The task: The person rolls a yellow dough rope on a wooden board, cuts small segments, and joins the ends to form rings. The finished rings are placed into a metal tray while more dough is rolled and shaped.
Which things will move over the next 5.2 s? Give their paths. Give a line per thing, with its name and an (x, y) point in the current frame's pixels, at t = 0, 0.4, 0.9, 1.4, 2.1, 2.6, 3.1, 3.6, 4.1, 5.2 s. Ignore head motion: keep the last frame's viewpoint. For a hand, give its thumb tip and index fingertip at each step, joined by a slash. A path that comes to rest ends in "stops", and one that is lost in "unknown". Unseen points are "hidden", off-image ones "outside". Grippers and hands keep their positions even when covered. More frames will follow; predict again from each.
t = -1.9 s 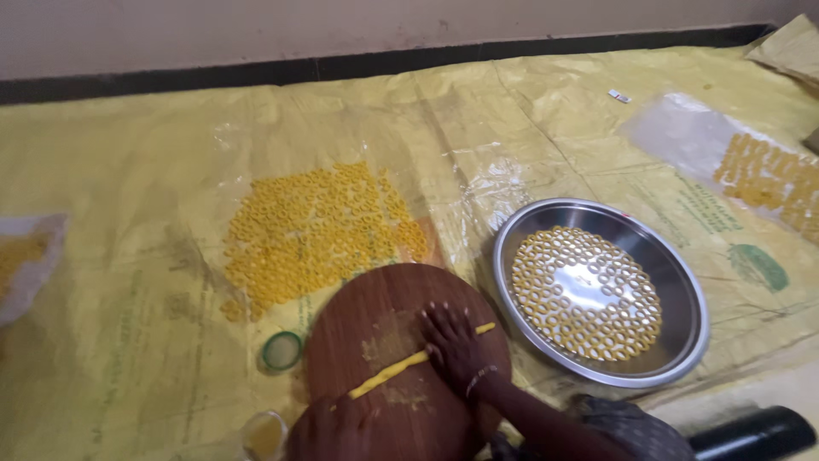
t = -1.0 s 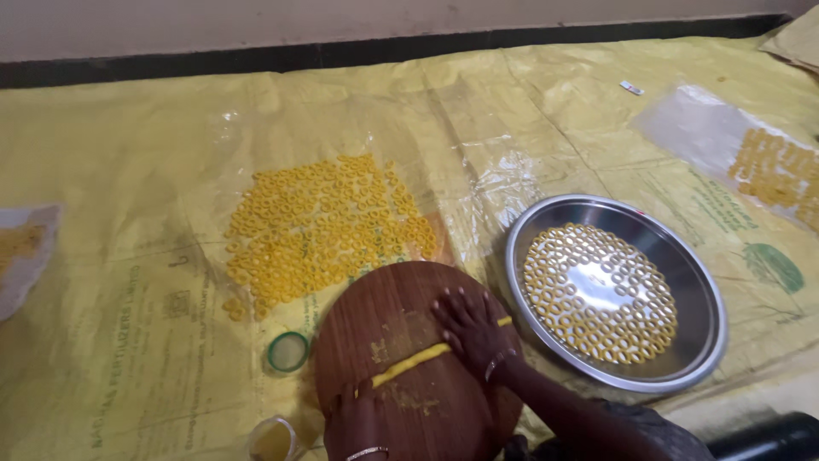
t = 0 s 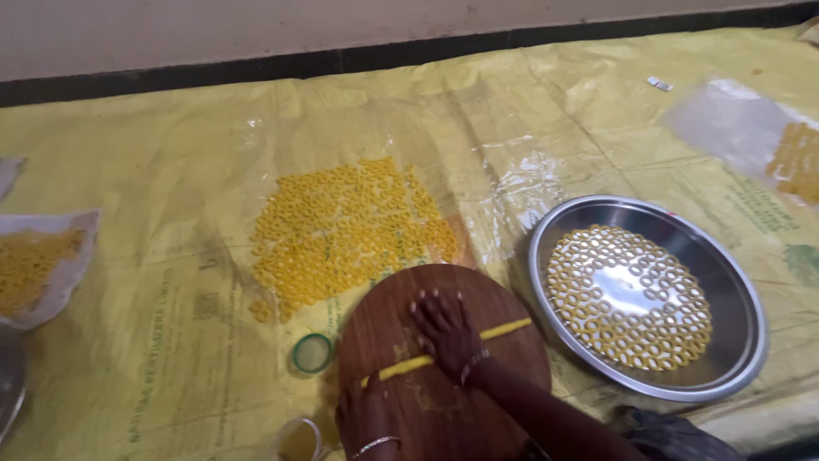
yellow dough rope: (422, 361) (439, 393) (419, 351) (439, 395) (448, 379) (426, 369) (435, 388) (432, 373) (445, 395) (457, 367)
short yellow dough rope: hidden hidden hidden hidden (521, 371) (510, 346) (512, 328) stops
left hand: (386, 394)/(373, 369) (381, 391)/(369, 366) (391, 390)/(376, 363) (422, 403)/(424, 384) (436, 396)/(431, 386) (430, 381)/(422, 364) (384, 361)/(376, 346) (375, 393)/(370, 385) (409, 408)/(409, 399) (387, 368)/(379, 356)
right hand: (420, 340)/(413, 305) (450, 413)/(446, 364) (422, 329)/(419, 293) (458, 416)/(450, 374) (468, 369)/(467, 368) (479, 299)/(477, 288) (447, 376)/(437, 352) (404, 392)/(394, 352) (471, 383)/(459, 366) (409, 409)/(402, 370)

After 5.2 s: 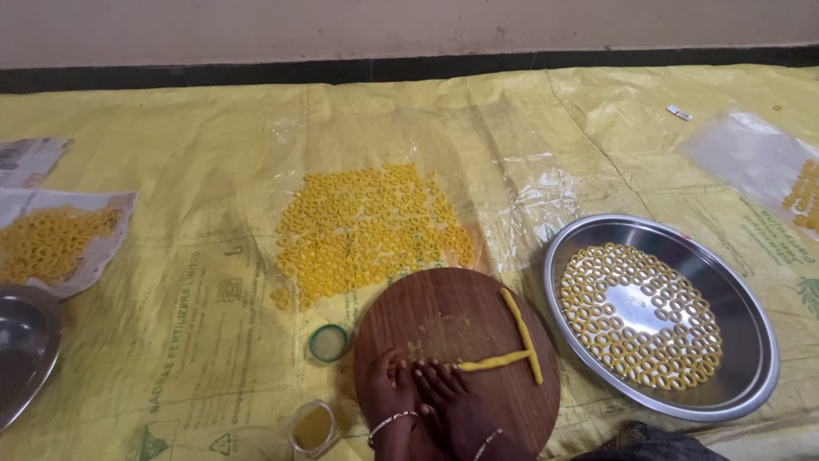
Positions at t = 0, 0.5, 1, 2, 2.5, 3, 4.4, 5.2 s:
yellow dough rope: (471, 366) (472, 364) (475, 365) (480, 360) (486, 355) (491, 354) (489, 359) (493, 354)
right hand: (423, 403)/(418, 365) (420, 404)/(416, 365) (424, 402)/(421, 364) (430, 394)/(431, 357) (434, 383)/(436, 347) (439, 381)/(444, 347) (450, 388)/(452, 352) (455, 382)/(458, 347)

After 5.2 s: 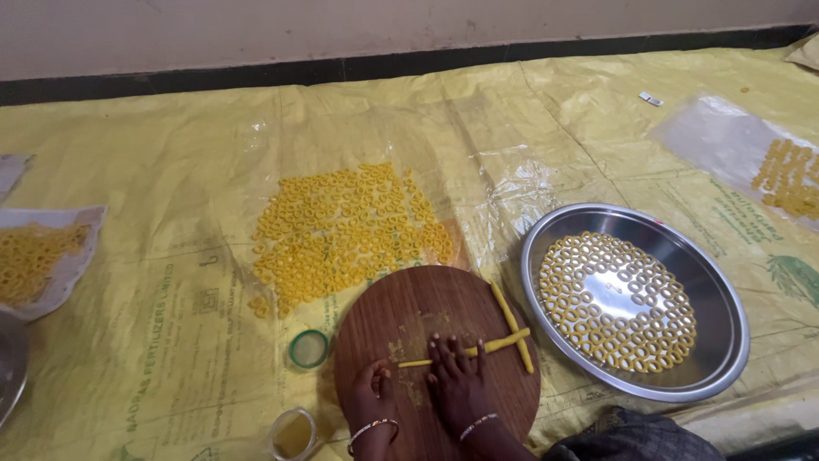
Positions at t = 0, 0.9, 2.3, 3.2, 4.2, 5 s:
yellow dough rope: (470, 352) (473, 358) (482, 369) (480, 360) (478, 358) (490, 356)
left hand: (389, 372)/(384, 362) (387, 373)/(383, 364) (389, 377)/(385, 367) (420, 379)/(418, 368) (434, 370)/(432, 373) (434, 368)/(434, 370)
right hand: (433, 382)/(434, 347) (437, 388)/(440, 352) (447, 397)/(451, 364) (482, 387)/(473, 368) (454, 394)/(451, 384) (451, 377)/(449, 371)

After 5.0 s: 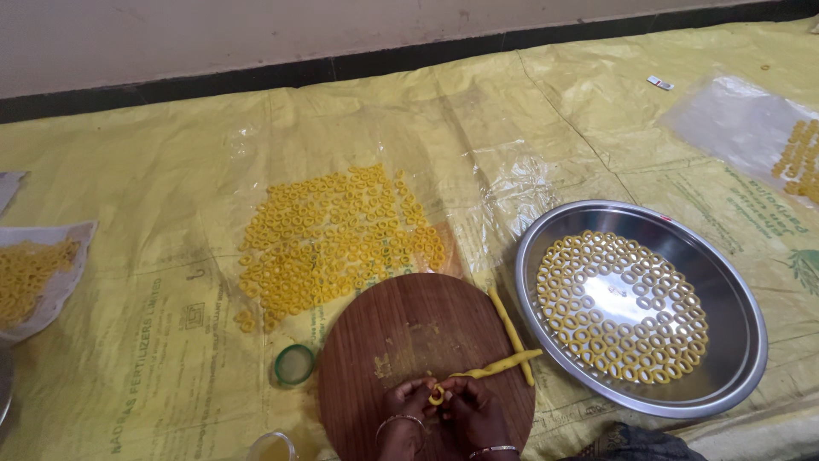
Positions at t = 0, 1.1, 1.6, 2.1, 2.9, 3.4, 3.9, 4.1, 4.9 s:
small yellow dough ring: (436, 396) hidden (413, 391) (434, 403) (437, 407) (438, 408) (433, 403) (401, 400) (353, 407)
left hand: (430, 382)/(431, 383) (438, 392)/(428, 385) (411, 382)/(410, 376) (423, 389)/(427, 386) (429, 393)/(429, 383) (426, 393)/(428, 383) (426, 396)/(426, 394) (400, 390)/(398, 387) (361, 401)/(357, 393)
right hand: (446, 394)/(443, 388) (446, 399)/(436, 389) (443, 409)/(437, 401) (443, 401)/(443, 392) (449, 400)/(444, 391) (449, 398)/(443, 391) (451, 396)/(449, 384) (470, 390)/(464, 376) (466, 394)/(463, 374)

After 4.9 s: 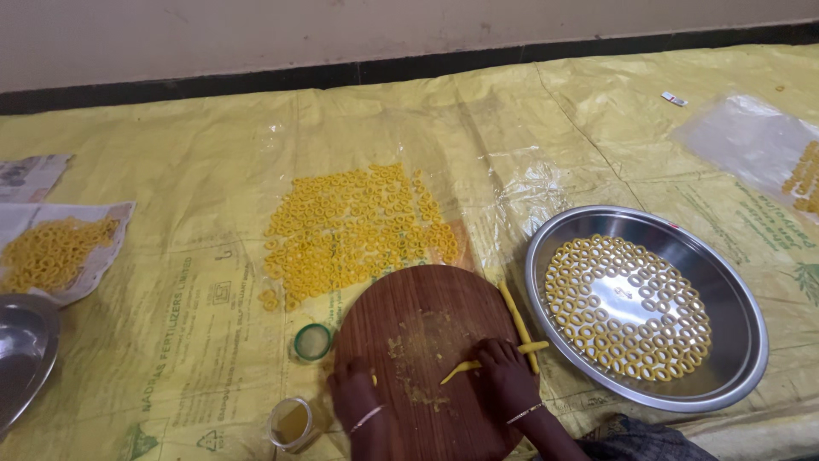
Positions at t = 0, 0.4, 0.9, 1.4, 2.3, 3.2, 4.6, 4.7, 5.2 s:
yellow dough rope: (493, 357) (487, 365) (451, 372) (461, 365) (463, 367) (468, 367) (470, 362) (469, 361) (472, 367)
left hand: (377, 378)/(373, 370) (452, 390)/(442, 375) (407, 386)/(408, 377) (383, 382)/(380, 364) (378, 366)/(378, 358) (381, 368)/(381, 360) (385, 368)/(384, 362) (385, 368)/(384, 362) (398, 373)/(396, 368)
right hand: (476, 375)/(473, 357) (493, 375)/(489, 356) (476, 376)/(464, 360) (425, 427)/(420, 382) (425, 414)/(425, 370) (433, 408)/(435, 368) (432, 397)/(427, 361) (433, 395)/(428, 358) (448, 409)/(446, 373)

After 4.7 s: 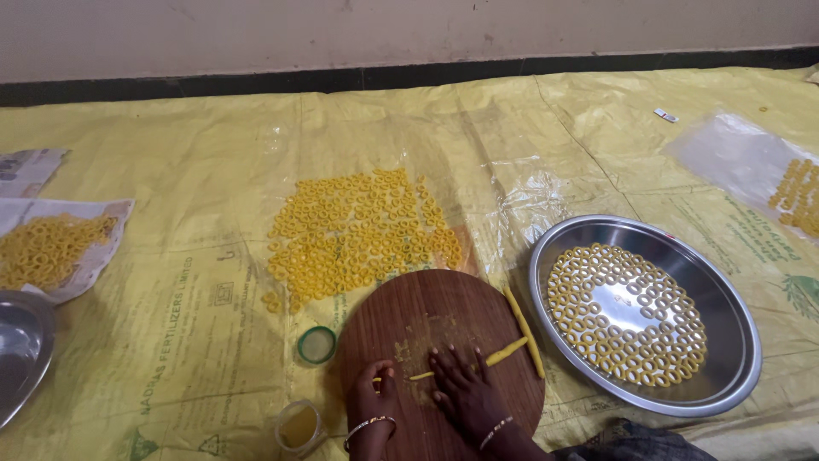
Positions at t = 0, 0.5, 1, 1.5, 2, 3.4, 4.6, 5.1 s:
short yellow dough rope: (526, 330) (526, 330) (526, 330) (526, 330) (526, 330) (532, 348) (573, 375) (679, 367)
left hand: (392, 370)/(390, 364) (404, 375)/(402, 370) (407, 375)/(405, 370) (407, 377)/(405, 373) (407, 378)/(405, 375) (402, 379)/(399, 375) (559, 393)/(549, 358) (603, 428)/(588, 392)
right hand: (439, 398)/(435, 361) (453, 412)/(451, 375) (451, 405)/(449, 371) (438, 393)/(438, 356) (448, 398)/(448, 360) (516, 355)/(518, 343) (568, 375)/(570, 364) (670, 338)/(651, 324)

